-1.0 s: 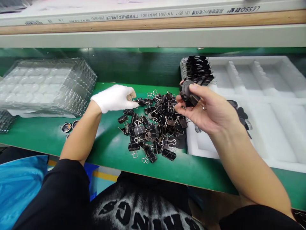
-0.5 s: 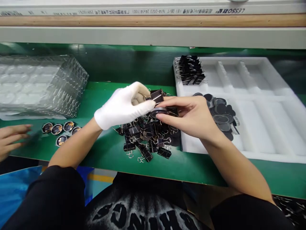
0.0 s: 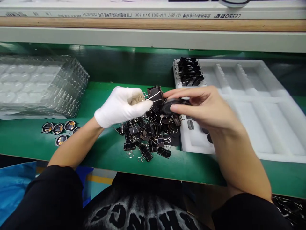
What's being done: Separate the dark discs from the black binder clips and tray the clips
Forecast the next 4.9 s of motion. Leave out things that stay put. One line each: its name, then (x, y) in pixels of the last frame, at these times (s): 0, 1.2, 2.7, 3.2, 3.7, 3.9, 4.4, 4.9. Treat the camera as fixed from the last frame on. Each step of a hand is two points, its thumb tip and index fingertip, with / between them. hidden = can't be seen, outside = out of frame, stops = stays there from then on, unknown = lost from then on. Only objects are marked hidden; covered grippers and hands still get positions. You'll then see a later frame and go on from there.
black binder clip: (155, 96) (161, 102) hidden hidden hidden hidden hidden hidden
dark round disc: hidden hidden hidden hidden (185, 103) (183, 107) (162, 116) (149, 107)
round metal-rimmed part with orange ribbon: (77, 130) (77, 130) (77, 130) (84, 133) (110, 117) (110, 120) (111, 109) (146, 100)
round metal-rimmed part with orange ribbon: (70, 126) (70, 126) (70, 126) (70, 126) (91, 111) (90, 106) stops
round metal-rimmed part with orange ribbon: (61, 140) (61, 140) (61, 140) (83, 131) (98, 125) (102, 123) hidden hidden
left hand: (152, 105)/(138, 110) (161, 108)/(158, 112) unknown
right hand: (167, 108)/(167, 100) (163, 111)/(165, 99) (204, 105)/(202, 102) unknown

